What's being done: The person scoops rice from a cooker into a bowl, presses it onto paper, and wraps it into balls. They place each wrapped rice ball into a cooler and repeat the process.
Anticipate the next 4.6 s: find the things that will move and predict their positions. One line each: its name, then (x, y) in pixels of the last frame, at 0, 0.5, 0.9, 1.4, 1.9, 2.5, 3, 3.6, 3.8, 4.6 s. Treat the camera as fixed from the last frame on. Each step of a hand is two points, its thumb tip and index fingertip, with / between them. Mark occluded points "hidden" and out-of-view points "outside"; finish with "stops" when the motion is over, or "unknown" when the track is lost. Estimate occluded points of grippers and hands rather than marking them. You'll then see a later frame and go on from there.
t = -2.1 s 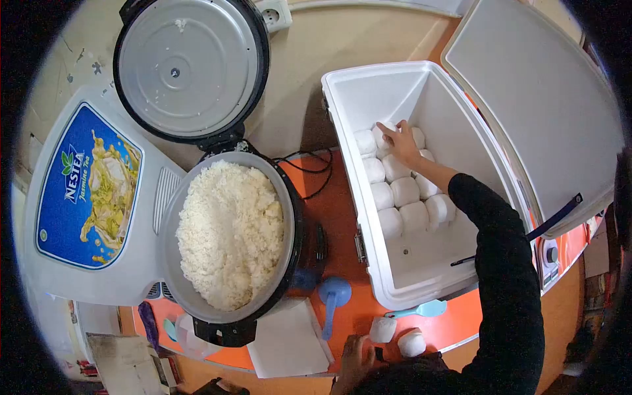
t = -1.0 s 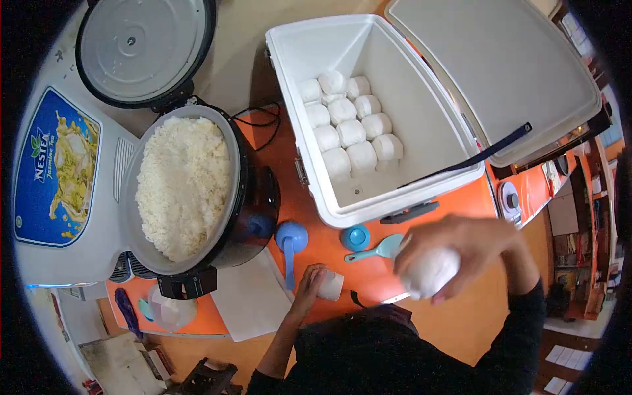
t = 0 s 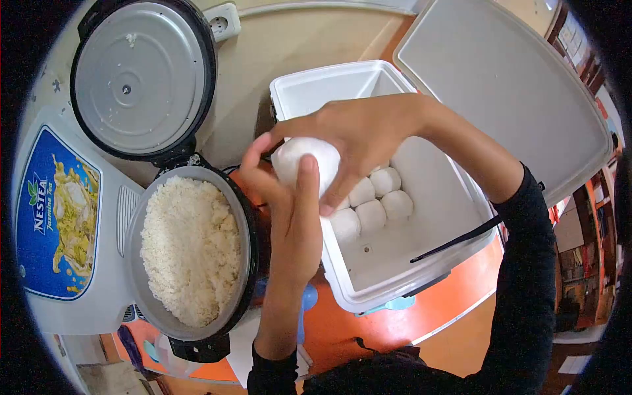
blue plastic rice scoop: (308, 299) (308, 299) (308, 299) (308, 299) (308, 299) (177, 285) (178, 241) (177, 274) (166, 261) (184, 283)
paper-wrapped rice ball: (305, 164) (321, 166) (323, 167) (330, 177) hidden hidden hidden hidden hidden hidden
left hand: (301, 163)/(258, 143) (324, 292)/(319, 279) (321, 328)/(324, 325) (319, 354)/(319, 349) (275, 378)/(276, 374) (204, 377)/(189, 366) (192, 355)/(165, 339) (191, 355)/(164, 339) (192, 355)/(165, 340) (200, 362)/(172, 346)
right hand: (339, 208)/(285, 160) (326, 180)/(311, 154) (323, 174)/(315, 148) (337, 163)/(332, 153) (294, 334)/(311, 320) (179, 352)/(176, 331) (165, 246)/(163, 238) (165, 288)/(166, 270) (162, 263)/(149, 252) (182, 305)/(188, 290)

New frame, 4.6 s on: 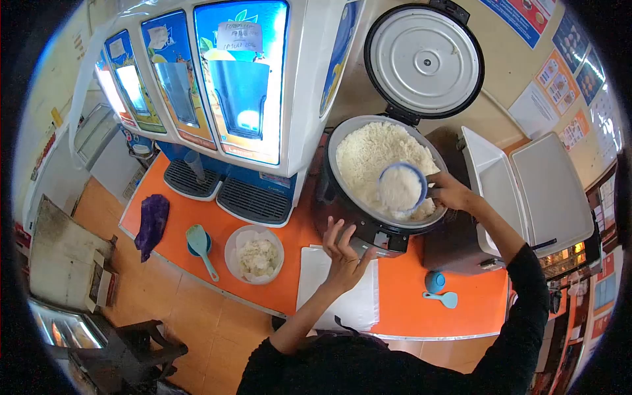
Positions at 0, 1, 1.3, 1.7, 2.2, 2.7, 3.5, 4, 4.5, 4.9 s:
blue plastic rice scoop: (404, 188) (328, 287) (343, 285) (393, 288) stops
rice ball with white paper wrapper: (400, 188) (344, 266) (331, 283) (331, 283) (331, 283) (331, 283) (329, 286) (331, 282) (334, 278) (340, 283)
left hand: (373, 254)/(350, 228) (322, 314)/(315, 268) (323, 312)/(316, 274) (329, 317)/(324, 315) (331, 318)/(329, 310) (329, 314)/(328, 309) (296, 280)/(295, 289) (306, 285)/(312, 279) (334, 271)/(332, 260) (332, 294)/(338, 290)
right hand: (423, 195)/(420, 191) (330, 293)/(341, 279) (350, 286)/(358, 277) (383, 296)/(398, 287) (359, 314)/(357, 310) (362, 314)/(361, 310) (366, 283)/(371, 276) (340, 303)/(337, 284) (342, 304)/(340, 286) (343, 307)/(339, 293)

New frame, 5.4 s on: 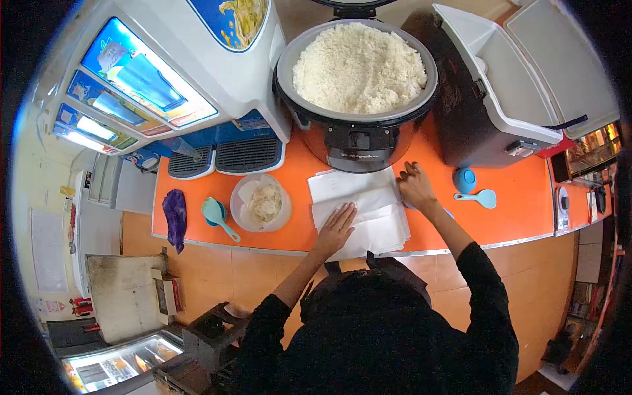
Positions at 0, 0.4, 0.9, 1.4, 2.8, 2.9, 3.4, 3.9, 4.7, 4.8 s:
blue plastic rice scoop: (413, 198) (413, 198) (413, 198) (413, 198) (413, 198) (413, 198) (413, 198) (417, 195) (360, 84) (373, 94)
rice ball with white paper wrapper: (355, 207) (352, 207) (350, 205) (355, 204) (481, 68) (470, 70) (472, 73) (472, 73) hidden hidden
left hand: (353, 229)/(355, 209) (335, 222)/(337, 216) (335, 207)/(334, 198) (349, 215)/(340, 204) (446, 170)/(442, 168) (441, 173)/(438, 171) (438, 187)/(438, 183) (405, 205)/(409, 197) (369, 154)/(358, 152) (369, 154)/(358, 153)
right hand: (396, 193)/(393, 187) (372, 217)/(366, 208) (365, 201)/(361, 188) (366, 223)/(370, 199) (476, 62)/(482, 64) (468, 66)/(476, 69) (474, 61)/(475, 71) (430, 216)/(436, 198) (377, 74)/(376, 64) (387, 82)/(385, 71)

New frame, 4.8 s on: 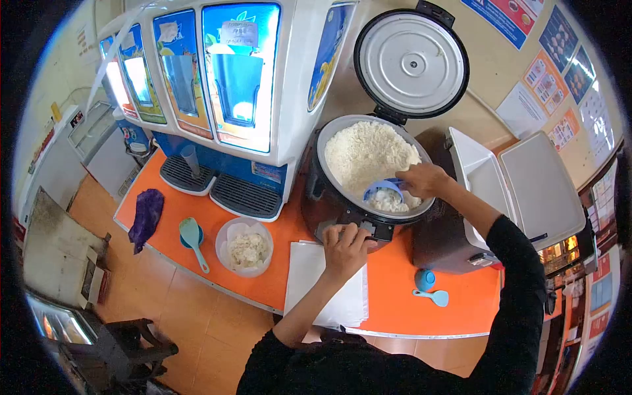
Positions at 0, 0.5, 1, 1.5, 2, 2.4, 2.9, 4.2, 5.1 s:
blue plastic rice scoop: (385, 193) (367, 155) (358, 182) (405, 183) (338, 275) (314, 284) (331, 281) (396, 283) (396, 283)
rice ball with white paper wrapper: hidden hidden hidden (401, 183) (331, 277) hidden hidden (323, 281) (330, 273)
left hand: (373, 241)/(366, 237) (373, 239)/(365, 237) (372, 238)/(367, 237) (340, 265)/(336, 252) (312, 305)/(304, 262) (311, 306)/(304, 262) (311, 306)/(305, 266) (286, 275)/(283, 284) (322, 272)/(326, 268)
right hand: (401, 188)/(402, 178) (394, 157)/(389, 143) (377, 182)/(377, 174) (425, 195)/(419, 195) (347, 288)/(350, 278) (312, 289)/(324, 275) (335, 281)/(345, 272) (355, 283)/(361, 270) (330, 298)/(327, 279)

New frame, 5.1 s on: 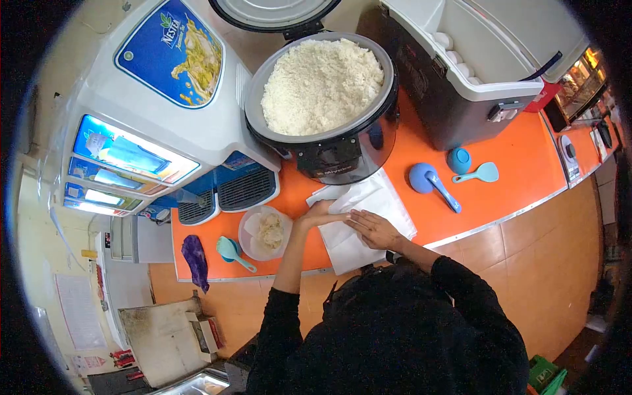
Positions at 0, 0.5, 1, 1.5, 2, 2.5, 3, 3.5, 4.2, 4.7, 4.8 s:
blue plastic rice scoop: (428, 181) (428, 181) (428, 181) (428, 181) (428, 181) (428, 181) (428, 181) (428, 181) (425, 179) (389, 50) (332, 37)
rice ball with white paper wrapper: (348, 210) (351, 217) (351, 217) (352, 218) (359, 213) (416, 176) (468, 34) (452, 51) (452, 35) hidden hidden
left hand: (340, 214)/(342, 208) (354, 237)/(354, 219) (336, 229)/(336, 221) (345, 231)/(340, 225) (358, 204)/(354, 199) (393, 165)/(396, 162) (401, 184)/(398, 182) (404, 192)/(401, 188) (387, 207)/(388, 203) (344, 192)/(328, 181) (345, 176)/(325, 164)
right hand: (363, 234)/(347, 218) (367, 230)/(356, 221) (372, 216)/(367, 202) (368, 223)/(366, 214) (377, 215)/(365, 198) (414, 178)/(417, 171) (471, 39)/(463, 29) (459, 55)/(443, 41) (445, 167)/(448, 150) (396, 64)/(399, 46) (344, 35)/(339, 20)

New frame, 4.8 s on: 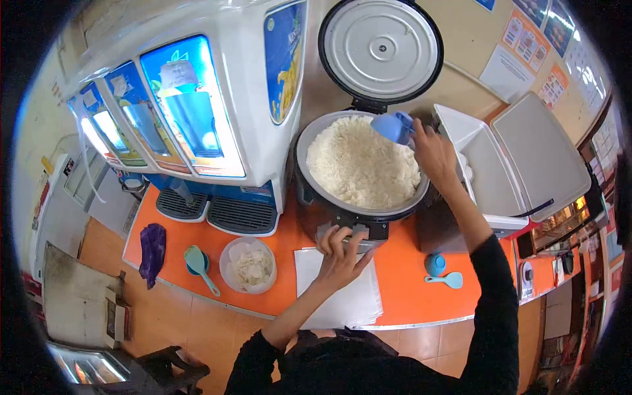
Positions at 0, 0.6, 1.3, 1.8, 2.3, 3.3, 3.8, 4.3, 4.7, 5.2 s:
blue plastic rice scoop: (394, 127) (365, 165) (360, 163) (367, 193) (350, 165) (354, 285) (324, 284) (357, 278) (398, 282) (398, 282)
molded mound of rice: hidden hidden hidden hidden (348, 183) (353, 280) (341, 280) (331, 281) stops
left hand: (369, 251)/(361, 236) (372, 244)/(361, 227) (366, 242)/(357, 234) (366, 242)/(356, 235) (367, 243)/(358, 236) (325, 304)/(311, 265) (325, 308)/(309, 265) (326, 308)/(314, 279) (332, 308)/(328, 308) (328, 307)/(325, 304)
right hand: (420, 141)/(422, 127) (378, 168)/(377, 159) (376, 156)/(376, 150) (383, 189)/(384, 180) (367, 161)/(365, 148) (366, 297)/(364, 304) (331, 293)/(335, 275) (364, 276)/(367, 269) (374, 289)/(388, 273) (361, 306)/(358, 301)

